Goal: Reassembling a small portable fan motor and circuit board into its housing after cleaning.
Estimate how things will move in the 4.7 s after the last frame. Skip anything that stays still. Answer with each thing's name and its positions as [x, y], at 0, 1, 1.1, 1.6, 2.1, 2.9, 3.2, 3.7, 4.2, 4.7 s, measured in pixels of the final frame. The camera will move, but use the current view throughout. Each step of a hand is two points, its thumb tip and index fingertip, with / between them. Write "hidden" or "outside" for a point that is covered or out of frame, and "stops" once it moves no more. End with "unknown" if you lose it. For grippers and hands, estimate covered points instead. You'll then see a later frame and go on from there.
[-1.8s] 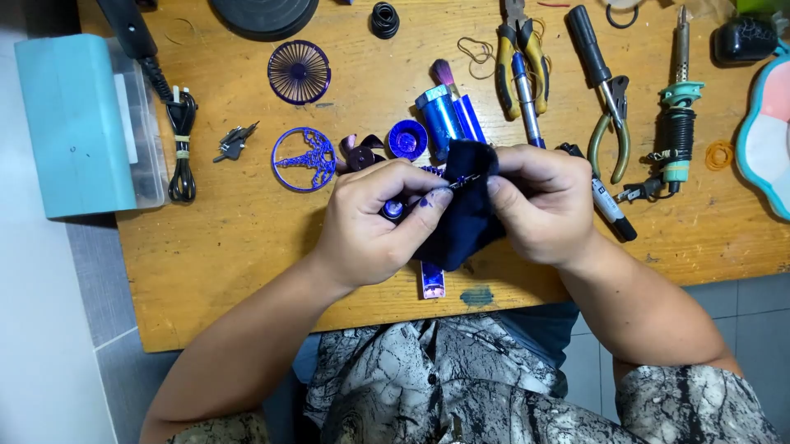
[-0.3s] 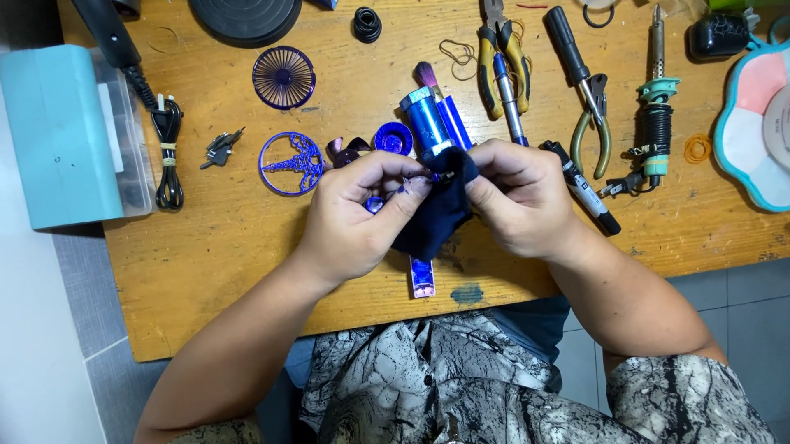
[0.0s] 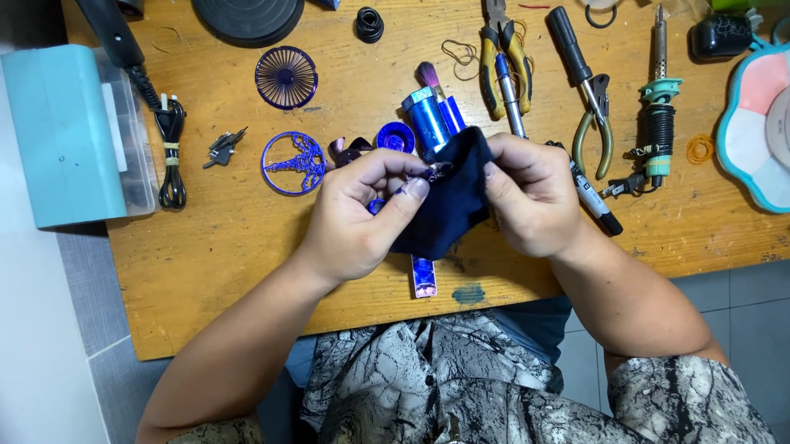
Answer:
dark blue cleaning cloth: [451, 200] [448, 213] [467, 198] [451, 199] [451, 202] [457, 204] [452, 197] [450, 198] [479, 194] [602, 87]
black and blue cylindrical battery wired to small circuit board: [377, 205] [383, 208] [377, 211] [387, 207] [395, 213] [392, 204] [391, 204] [391, 202] [382, 214] [383, 205]
left hand: [421, 178]/[430, 173] [433, 185]/[435, 179] [424, 184]/[429, 176] [436, 192]/[432, 179] [434, 190]/[443, 190] [425, 182]/[433, 179] [425, 190]/[425, 185] [423, 186]/[423, 179] [393, 165]/[391, 162] [391, 148]/[385, 143]
right hand: [475, 161]/[458, 173] [458, 181]/[464, 192] [498, 163]/[503, 174] [457, 183]/[450, 161] [453, 176]/[444, 177] [461, 178]/[458, 159] [456, 185]/[463, 152] [452, 176]/[473, 161] [501, 130]/[482, 132] [497, 101]/[503, 63]

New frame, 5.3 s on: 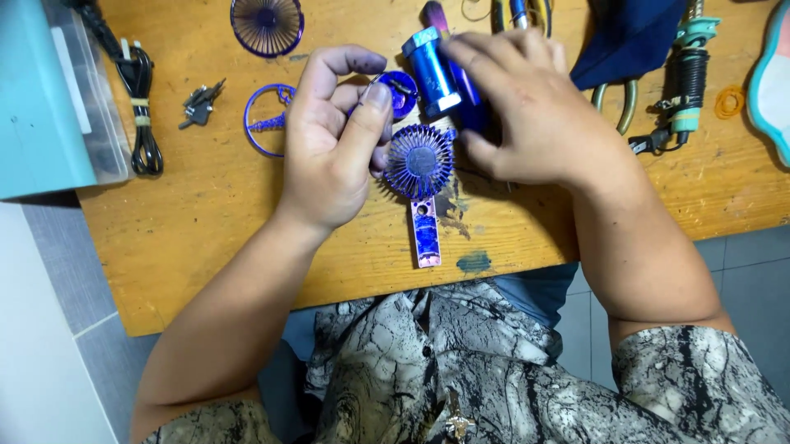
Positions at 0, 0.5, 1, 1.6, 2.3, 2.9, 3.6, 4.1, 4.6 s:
black and blue cylindrical battery wired to small circuit board: hidden hidden [355, 134] [368, 144] [372, 147] [389, 159] stops
makeup brush with pink bristles and black handle: [437, 22] [437, 22] [437, 22] [479, 60] [574, 35] [566, 97] [526, 122] [567, 105] [548, 100]
blue fan handle cover: [470, 105] [482, 136] [466, 155] stops
left hand: [383, 91]/[379, 71] [374, 91]/[368, 67] [388, 102]/[398, 79] [425, 128]/[420, 98] [425, 130]/[423, 92] [407, 143]/[429, 97] [417, 139]/[426, 101] [417, 145]/[432, 104] [427, 141]/[430, 104]
right hand: [469, 139]/[445, 37] [471, 193]/[476, 98] [505, 102]/[483, 67] [489, 92]/[472, 74] [600, 75]/[622, 41] [554, 110]/[562, 85] [504, 137]/[500, 115] [554, 112]/[555, 96] [522, 103]/[522, 92]

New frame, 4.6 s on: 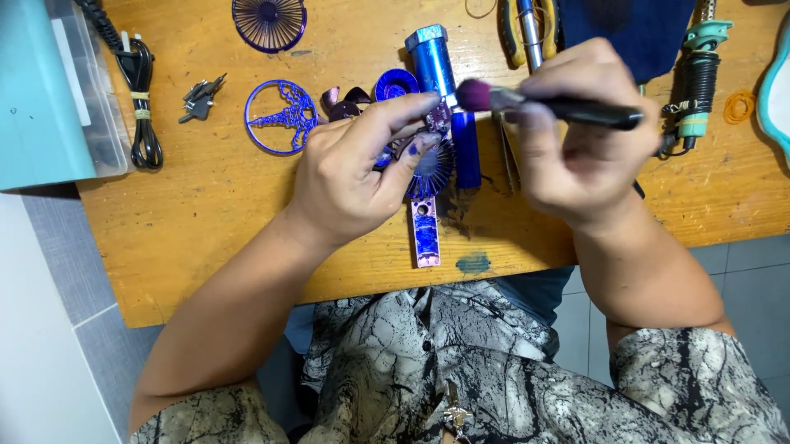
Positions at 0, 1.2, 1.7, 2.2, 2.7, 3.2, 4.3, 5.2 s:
black and blue cylindrical battery wired to small circuit board: [384, 158] [370, 157] [372, 157] [373, 180] [369, 158] [372, 151] stops
makeup brush with pink bristles and black handle: [548, 106] [542, 106] [526, 120] [523, 122] [525, 127] [507, 131] [515, 146] [534, 155]
left hand: [426, 140]/[429, 102] [422, 139]/[422, 97] [421, 140]/[434, 82] [392, 126]/[430, 83] [411, 129]/[434, 82] [412, 133]/[429, 87] [419, 129]/[432, 99] [432, 148]/[433, 102]
right hand: [525, 103]/[525, 91] [533, 107]/[527, 89] [515, 127]/[517, 101] [512, 125]/[516, 102] [512, 127]/[515, 108] [492, 142]/[499, 113] [508, 158]/[510, 139] [529, 165]/[522, 136]

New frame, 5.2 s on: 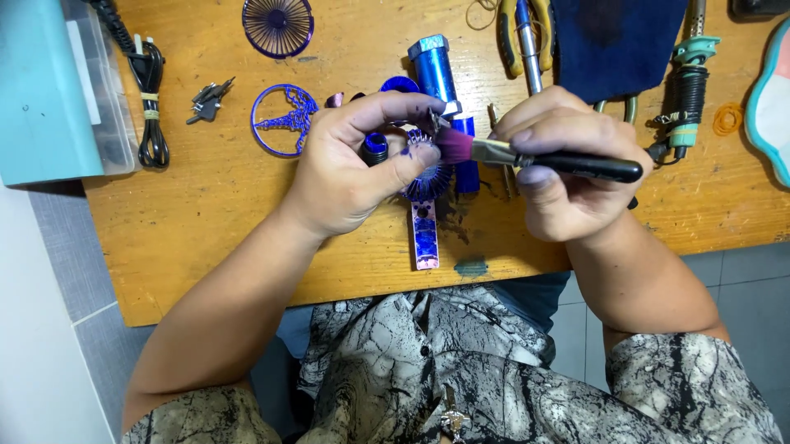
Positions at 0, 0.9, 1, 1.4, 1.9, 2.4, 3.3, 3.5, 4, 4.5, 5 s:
black and blue cylindrical battery wired to small circuit board: [374, 149] [379, 158] [379, 156] [378, 156] [373, 154] [382, 166] [386, 138] [399, 126] [403, 118] [400, 94] [403, 100]
makeup brush with pink bristles and black handle: [533, 158] [534, 120] [564, 102] [534, 128] [531, 132] [543, 124] [499, 134] [497, 133] [475, 159] [502, 125] [475, 151]
left hand: [435, 152]/[436, 108] [428, 155]/[442, 104] [425, 153]/[443, 110] [428, 149]/[438, 94] [432, 151]/[427, 72] [432, 144]/[430, 92] [384, 158]/[381, 35] [406, 140]/[369, 12] [414, 149]/[402, 41] [402, 111]/[386, 36] [402, 110]/[408, 66]
right hand: [528, 168]/[521, 141] [539, 115]/[530, 97] [565, 95]/[559, 80] [530, 137]/[528, 117] [523, 138]/[521, 119] [539, 126]/[535, 110] [488, 147]/[490, 118] [489, 145]/[490, 116] [475, 179]/[457, 157] [492, 130]/[491, 121] [470, 170]/[449, 143]

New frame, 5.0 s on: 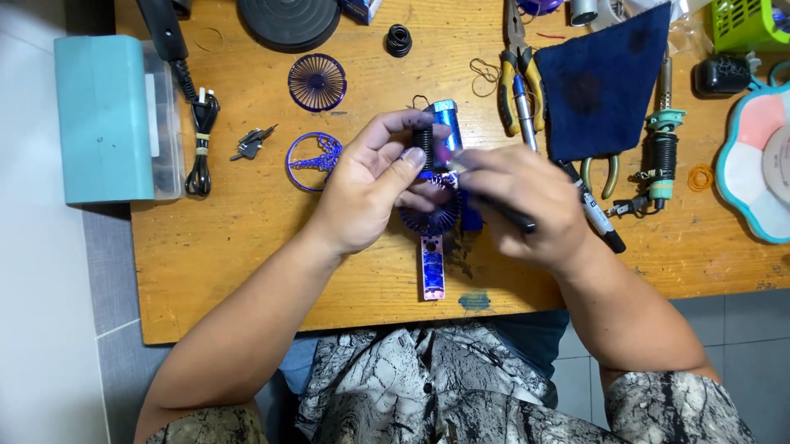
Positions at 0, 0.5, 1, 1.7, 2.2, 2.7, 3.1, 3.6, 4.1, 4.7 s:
makeup brush with pink bristles and black handle: [484, 191] [477, 209] [483, 202] [475, 220] [496, 210] [489, 210] [477, 217] [486, 219] [503, 197] [485, 218]
left hand: [423, 156]/[428, 122] [423, 159]/[430, 130] [421, 160]/[436, 131] [412, 146]/[428, 122] [414, 150]/[436, 126] [414, 155]/[435, 132] [414, 152]/[436, 129] [410, 149]/[436, 124] [411, 151]/[437, 125] [417, 150]/[441, 132]
right hand: [479, 206]/[462, 184] [486, 249]/[456, 204] [495, 252]/[461, 200] [470, 230]/[448, 227] [482, 219]/[461, 209] [482, 218]/[464, 213] [470, 223]/[451, 221] [479, 225]/[456, 217] [495, 208]/[477, 197] [480, 236]/[454, 221]

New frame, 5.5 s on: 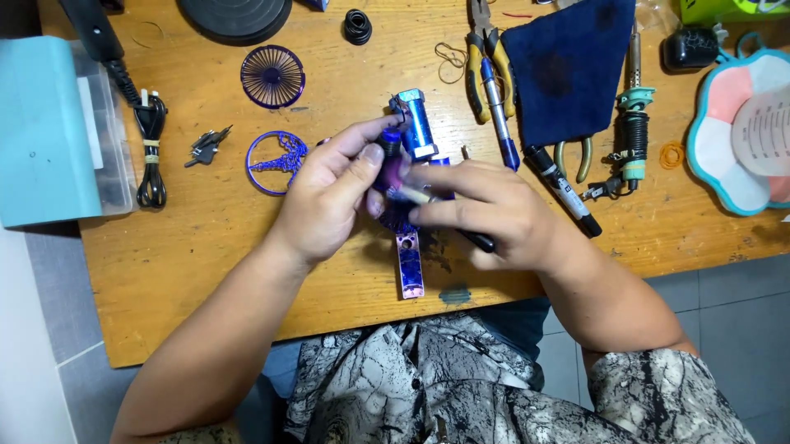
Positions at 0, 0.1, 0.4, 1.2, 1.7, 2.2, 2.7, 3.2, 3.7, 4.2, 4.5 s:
black and blue cylindrical battery wired to small circuit board: [389, 157] [388, 154] [393, 154] [394, 157] [397, 148] [380, 140] [390, 139] [391, 142] [385, 137] [402, 163] [391, 152]
makeup brush with pink bristles and black handle: [439, 211] [441, 220] [448, 216] [474, 198] [466, 221] [469, 197] [471, 228] [495, 197] [468, 218] [494, 185] [468, 215]
left hand: [378, 149]/[397, 121] [377, 147]/[397, 120] [385, 152]/[401, 121] [399, 165]/[398, 111] [396, 164]/[407, 131] [370, 140]/[387, 110] [377, 146]/[391, 113] [382, 154]/[396, 115] [375, 151]/[389, 106] [403, 173]/[411, 119] [385, 157]/[399, 109]
right hand: [482, 265]/[411, 217] [488, 271]/[416, 227] [449, 226]/[418, 221] [462, 199]/[447, 205] [460, 227]/[437, 222] [461, 215]/[443, 201] [485, 269]/[455, 229] [491, 216]/[482, 198] [456, 234]/[446, 214] [481, 195]/[477, 185] [481, 265]/[450, 211]

